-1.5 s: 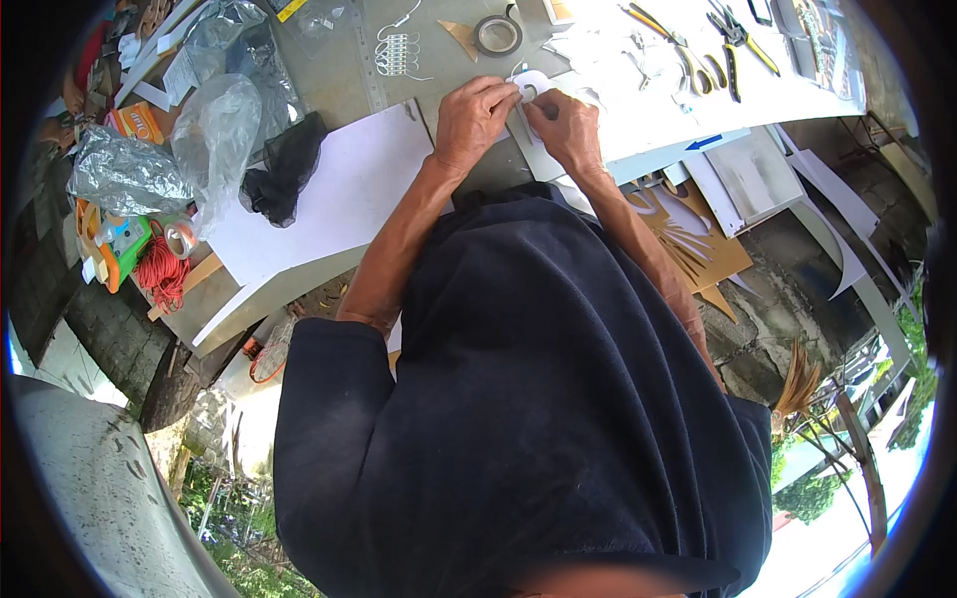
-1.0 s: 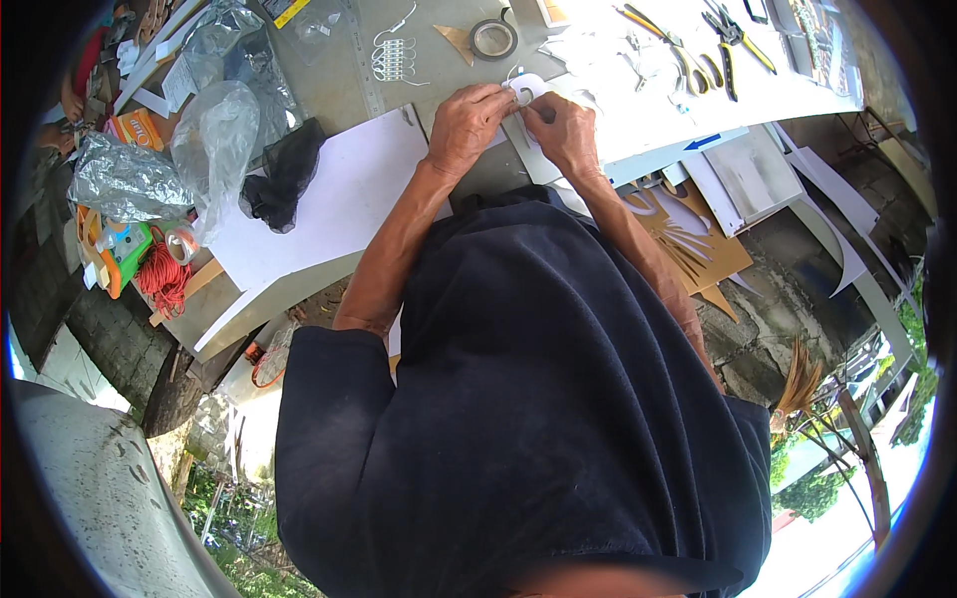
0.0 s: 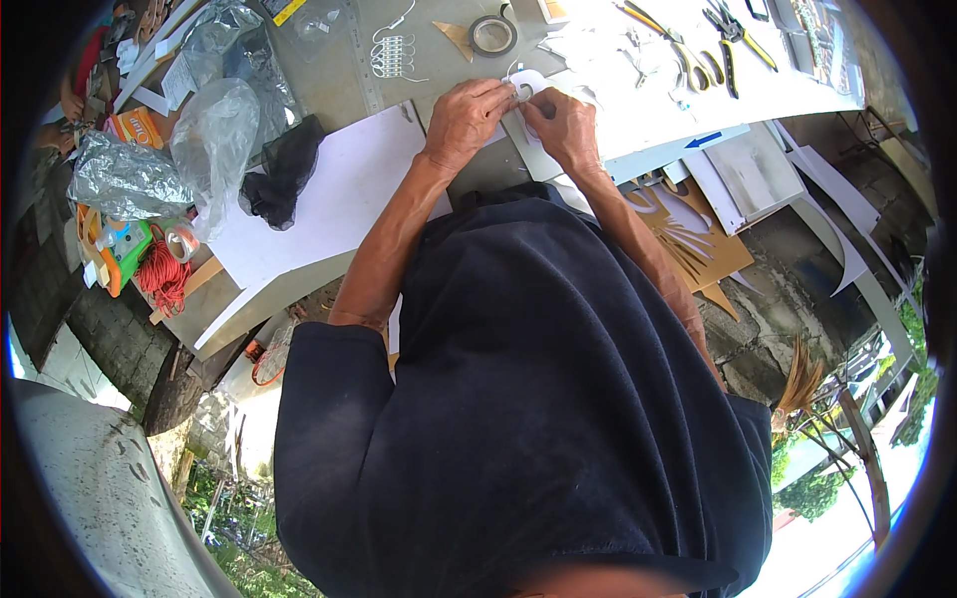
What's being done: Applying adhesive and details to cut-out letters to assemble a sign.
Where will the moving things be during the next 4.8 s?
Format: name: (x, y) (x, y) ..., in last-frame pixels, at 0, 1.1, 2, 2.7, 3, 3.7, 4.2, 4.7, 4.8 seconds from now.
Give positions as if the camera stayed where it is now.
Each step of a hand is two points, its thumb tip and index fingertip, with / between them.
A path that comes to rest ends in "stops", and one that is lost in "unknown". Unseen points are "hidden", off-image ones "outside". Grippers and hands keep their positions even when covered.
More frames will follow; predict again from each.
right hand: (526, 108)/(531, 106) (525, 110)/(526, 92) (523, 107)/(536, 98) (531, 111)/(530, 105) (530, 111)/(530, 106) (558, 152)/(558, 141) (548, 149)/(550, 147) (541, 136)/(546, 138) (540, 134)/(546, 137)

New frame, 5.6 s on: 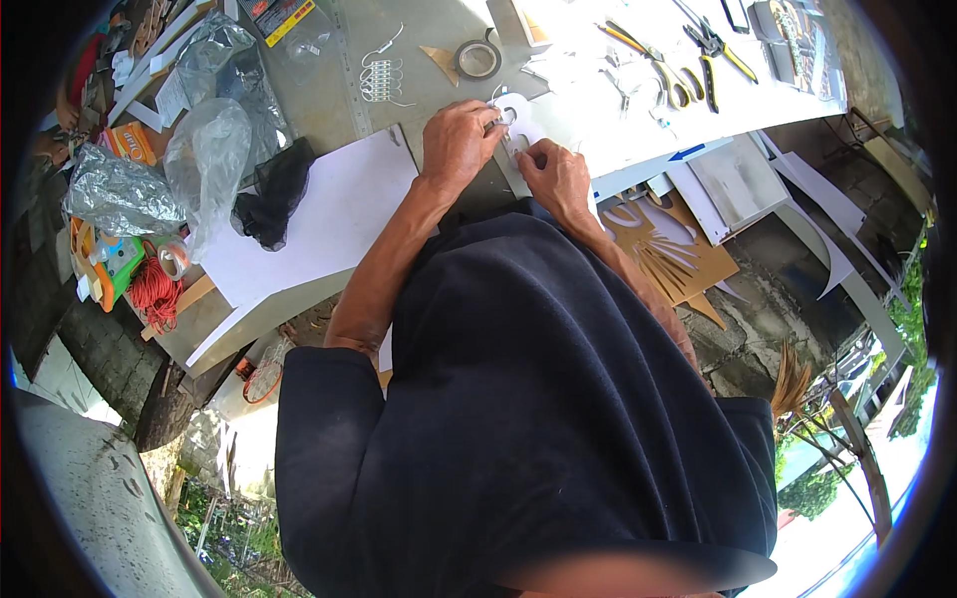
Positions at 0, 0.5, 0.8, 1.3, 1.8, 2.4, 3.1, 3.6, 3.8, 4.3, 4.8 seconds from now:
right hand: (521, 155)/(527, 160) (521, 155)/(527, 157) (521, 155)/(528, 158) (530, 162)/(538, 162) (533, 163)/(539, 159) (517, 156)/(522, 150) (515, 147)/(518, 140) stops

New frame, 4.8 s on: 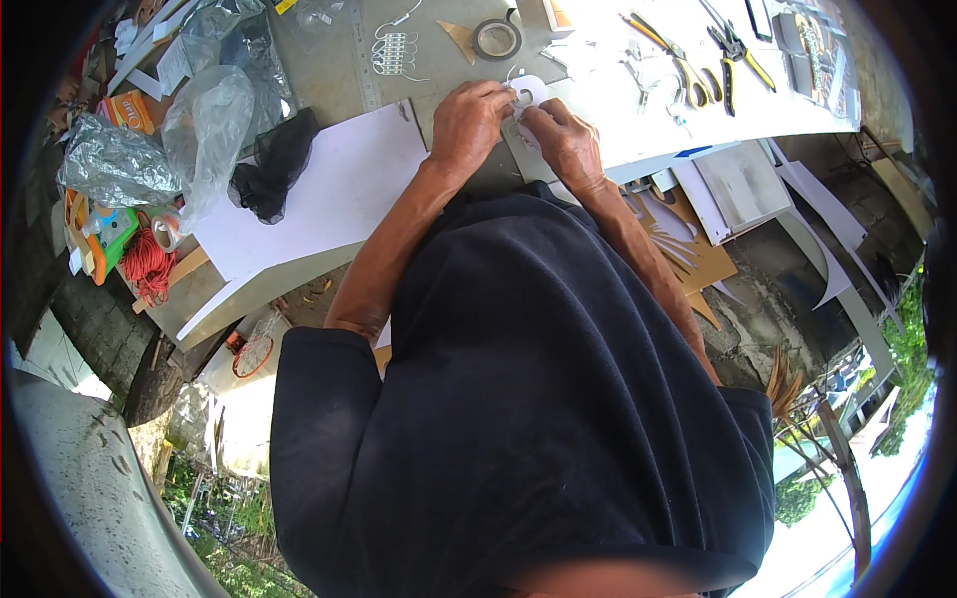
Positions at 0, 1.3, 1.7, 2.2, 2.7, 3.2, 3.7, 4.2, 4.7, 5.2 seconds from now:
right hand: (535, 131)/(526, 117) (531, 132)/(527, 117) (529, 119)/(530, 112) (528, 127)/(529, 119) (532, 140)/(527, 118) (541, 143)/(527, 119) (529, 156)/(526, 139) (532, 160)/(533, 146) (527, 145)/(535, 148) (532, 138)/(539, 145)

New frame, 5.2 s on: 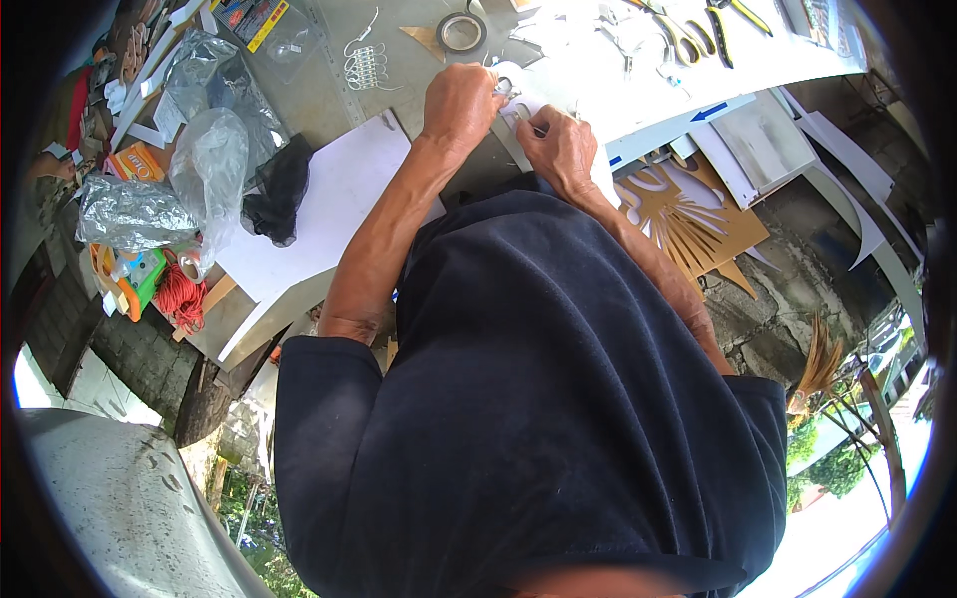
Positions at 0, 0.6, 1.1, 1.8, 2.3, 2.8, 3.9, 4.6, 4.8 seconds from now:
short white LED wire piece: (502, 91) (502, 91) (505, 93) (505, 81) (503, 69) (506, 71) (499, 83) (487, 80) (493, 77)
right hand: (523, 124)/(533, 129) (521, 122)/(531, 124) (521, 122)/(530, 123) (565, 115)/(562, 110) (563, 107)/(549, 102) (546, 104)/(530, 75) (519, 100)/(530, 94) (516, 115)/(513, 107) (516, 114)/(511, 106)

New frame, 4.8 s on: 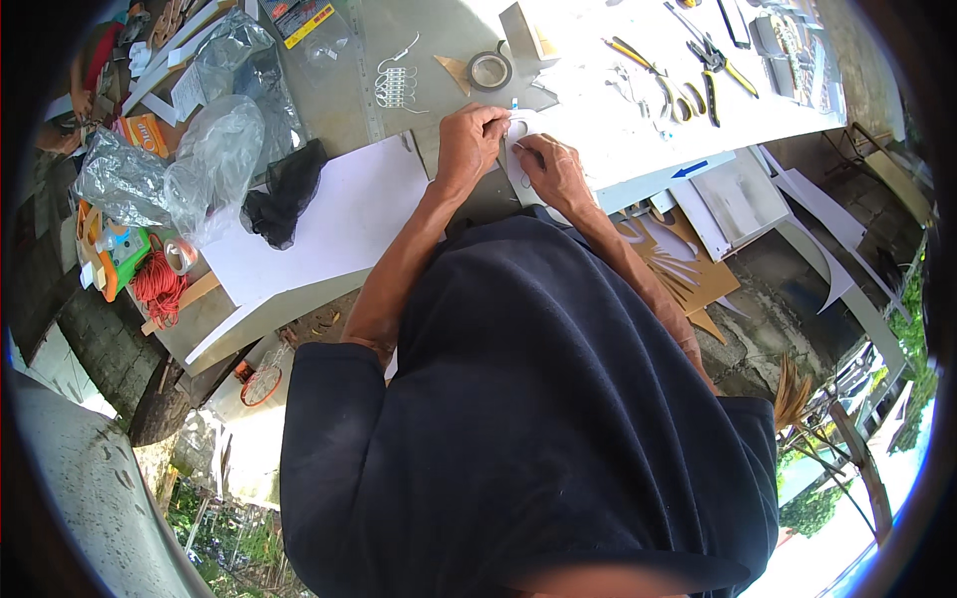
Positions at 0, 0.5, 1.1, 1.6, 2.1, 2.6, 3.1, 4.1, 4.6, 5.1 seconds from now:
short white LED wire piece: (507, 117) (510, 114) (509, 114) (508, 114) (510, 106) (501, 107) (487, 113) (520, 140) (509, 114) (527, 100)
scissors with cream handles: (677, 94) (677, 94) (677, 94) (677, 94) (677, 94) (677, 94) (677, 94) (677, 94) (681, 97) (657, 119)
left hand: (511, 124)/(507, 111) (513, 114)/(507, 109) (511, 110)/(509, 112) (510, 113)/(508, 111) (515, 109)/(511, 100) (503, 109)/(500, 103) (486, 117)/(479, 100) (521, 145)/(513, 141) (509, 121)/(505, 119) (522, 106)/(519, 103)
right hand: (523, 154)/(519, 146) (524, 156)/(523, 148) (527, 162)/(529, 153) (527, 164)/(524, 158) (532, 143)/(527, 135) (548, 180)/(547, 170) (556, 174)/(554, 169) (582, 126)/(583, 107) (689, 107)/(687, 85) (656, 153)/(648, 134)

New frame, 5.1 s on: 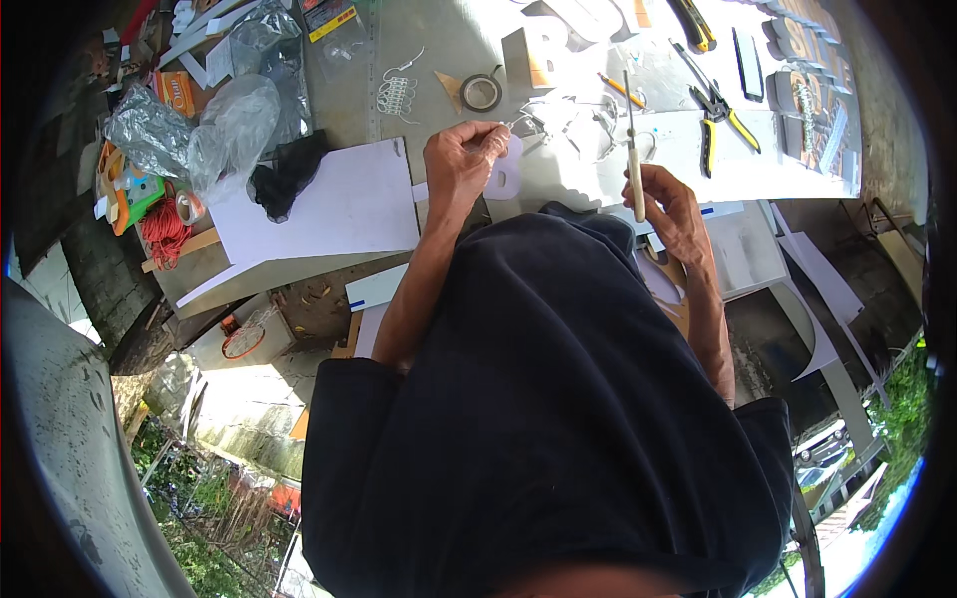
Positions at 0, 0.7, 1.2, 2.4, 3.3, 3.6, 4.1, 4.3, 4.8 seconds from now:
short white LED wire piece: (511, 126) (525, 123) (529, 124) (495, 198) (484, 146) (524, 122) (543, 140) stops
scissors with cream handles: (634, 161) (555, 170) (558, 167) (649, 119) stops
left hand: (504, 131)/(504, 128) (519, 131)/(520, 126) (525, 136)/(526, 128) (492, 201)/(497, 194) (483, 153)/(482, 143) (519, 124)/(515, 119) (536, 136)/(537, 132) stops
right hand: (629, 194)/(629, 174) (569, 205)/(573, 184) (572, 203)/(574, 185) (657, 132)/(666, 124) (507, 106)/(517, 103) (531, 132)/(531, 125) (553, 137)/(549, 124) stops

